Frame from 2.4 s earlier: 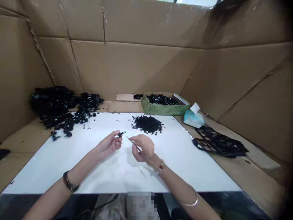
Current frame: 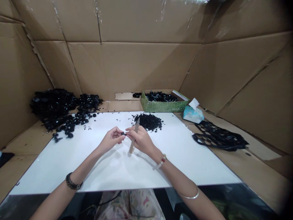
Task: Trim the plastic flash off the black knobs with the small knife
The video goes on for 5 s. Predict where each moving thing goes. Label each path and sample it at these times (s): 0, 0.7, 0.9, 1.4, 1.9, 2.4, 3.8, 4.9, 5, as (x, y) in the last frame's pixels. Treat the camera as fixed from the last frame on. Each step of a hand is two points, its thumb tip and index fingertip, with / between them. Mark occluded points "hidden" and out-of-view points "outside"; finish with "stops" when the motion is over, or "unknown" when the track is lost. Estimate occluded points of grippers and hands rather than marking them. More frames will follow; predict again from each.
small knife with tan handle: (134, 137) (137, 135) (137, 134) (139, 132) (136, 134) (137, 137) (138, 135) (134, 138) (134, 138)
left hand: (125, 136)/(121, 134) (125, 138)/(125, 133) (124, 132)/(122, 131) (123, 136)/(126, 133) (123, 137)/(127, 134) (124, 137)/(129, 134) (126, 133)/(126, 137) stops
right hand: (128, 135)/(127, 136) (130, 129)/(129, 134) (131, 128)/(130, 132) (132, 128)/(131, 131) (126, 135)/(127, 134) (129, 133)/(131, 137) (130, 131)/(127, 129) (127, 136)/(125, 136) (128, 135)/(126, 136)

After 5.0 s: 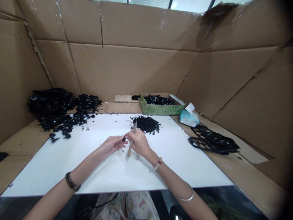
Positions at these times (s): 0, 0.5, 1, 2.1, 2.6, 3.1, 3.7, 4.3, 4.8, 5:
small knife with tan handle: (132, 139) (140, 134) (145, 130) (134, 138) (136, 137) (132, 139) (132, 141) (133, 140) (139, 140) (154, 126)
black knob with metal stud: (124, 139) (122, 133) (122, 135) (124, 136) (125, 137) (122, 134) (125, 138) (122, 134) (127, 142) (120, 136)
left hand: (125, 136)/(127, 139) (122, 136)/(123, 132) (124, 136)/(123, 133) (125, 138)/(124, 134) (125, 140)/(126, 135) (121, 132)/(119, 137) (126, 137)/(123, 138) (122, 136)/(123, 132) (123, 142)/(126, 143) (119, 138)/(123, 137)
right hand: (126, 136)/(125, 138) (135, 127)/(134, 133) (140, 124)/(137, 127) (127, 138)/(124, 133) (129, 134)/(125, 135) (124, 137)/(125, 136) (122, 139)/(130, 144) (125, 136)/(133, 146) (134, 137)/(147, 142) (154, 121)/(162, 132)

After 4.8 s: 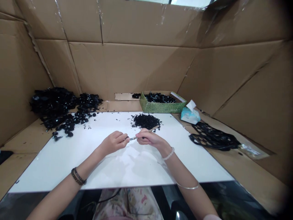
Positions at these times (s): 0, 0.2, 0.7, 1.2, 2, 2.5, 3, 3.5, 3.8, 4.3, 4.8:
small knife with tan handle: (140, 137) (155, 124) (151, 123) (136, 141) (163, 115) (160, 125) (152, 130) (140, 147) (137, 145) (137, 143) (138, 141)
black knob with metal stud: (128, 139) (122, 133) (122, 132) (126, 135) hidden hidden hidden hidden hidden hidden hidden
black knob with metal stud: hidden hidden hidden hidden hidden hidden (100, 113) (124, 139) (124, 139) (125, 140) (123, 143)
left hand: (124, 140)/(127, 141) (120, 136)/(124, 135) (122, 134)/(123, 130) (124, 134)/(126, 134) (93, 117)/(92, 119) (97, 113)/(93, 111) (103, 115)/(103, 114) (126, 141)/(125, 139) (124, 141)/(124, 139) (126, 142)/(126, 142) (122, 143)/(125, 142)
right hand: (135, 134)/(148, 139) (154, 118)/(163, 129) (147, 119)/(147, 115) (129, 135)/(130, 138) (158, 111)/(157, 111) (155, 121)/(152, 118) (147, 126)/(144, 124) (133, 142)/(131, 133) (134, 142)/(132, 140) (135, 142)/(133, 140) (135, 139)/(132, 139)

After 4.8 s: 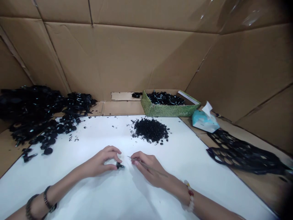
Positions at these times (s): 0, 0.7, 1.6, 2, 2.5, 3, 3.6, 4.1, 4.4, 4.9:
small knife with tan handle: (141, 165) (147, 186) (143, 193) (138, 195) (138, 195) (141, 191) (138, 166) (134, 164) (133, 164) (146, 151)
left hand: (118, 167)/(122, 164) (119, 167)/(121, 163) (119, 165)/(119, 162) (120, 165)/(119, 163) (119, 164)/(118, 163) (120, 164)/(117, 164) (119, 166)/(119, 165) (119, 166)/(120, 166) (118, 168)/(120, 170) (126, 170)/(119, 169)
right hand: (136, 161)/(132, 159) (137, 172)/(130, 172) (134, 173)/(131, 175) (133, 173)/(129, 175) (134, 172)/(130, 174) (133, 171)/(129, 173) (138, 160)/(128, 156) (127, 162)/(127, 163) (127, 161)/(127, 163) (138, 143)/(139, 148)

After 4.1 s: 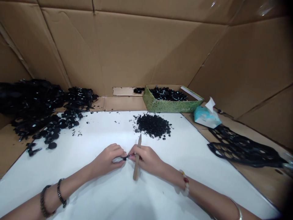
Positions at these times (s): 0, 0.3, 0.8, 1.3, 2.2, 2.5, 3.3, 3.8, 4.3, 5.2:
small knife with tan handle: (138, 158) (138, 158) (151, 146) (161, 137) (162, 192) (160, 190) (155, 191) (149, 162) (145, 166) (141, 156)
left hand: (124, 160)/(124, 160) (123, 161)/(125, 164) (131, 164)/(124, 163) (127, 154)/(127, 155) (129, 158)/(126, 155) (129, 158)/(126, 156) (130, 160)/(125, 159) (129, 160)/(124, 159) (129, 161)/(130, 156) (131, 161)/(125, 161)
right hand: (131, 157)/(131, 157) (131, 156)/(132, 158) (143, 138)/(144, 143) (158, 129)/(154, 130) (147, 171)/(141, 176) (146, 170)/(140, 173) (143, 168)/(139, 173) (143, 152)/(134, 145) (134, 159)/(134, 162) (135, 151)/(137, 160)

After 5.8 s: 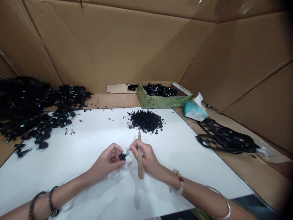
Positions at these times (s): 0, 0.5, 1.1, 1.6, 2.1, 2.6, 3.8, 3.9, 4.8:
small knife with tan handle: (140, 156) (153, 126) (150, 183) (147, 182) (142, 180) (139, 145) (148, 180) (148, 181) (144, 186)
left hand: (125, 161)/(122, 154) (123, 154)/(121, 153) (124, 157)/(117, 152) (123, 157)/(117, 152) (123, 158)/(116, 153) (123, 158)/(117, 154) stops
right hand: (131, 147)/(133, 153) (148, 125)/(147, 119) (140, 171)/(136, 171) (136, 171)/(134, 172) (132, 166)/(131, 168) (133, 144)/(129, 141) (137, 170)/(135, 175) (137, 169)/(136, 175) (134, 170)/(136, 177)

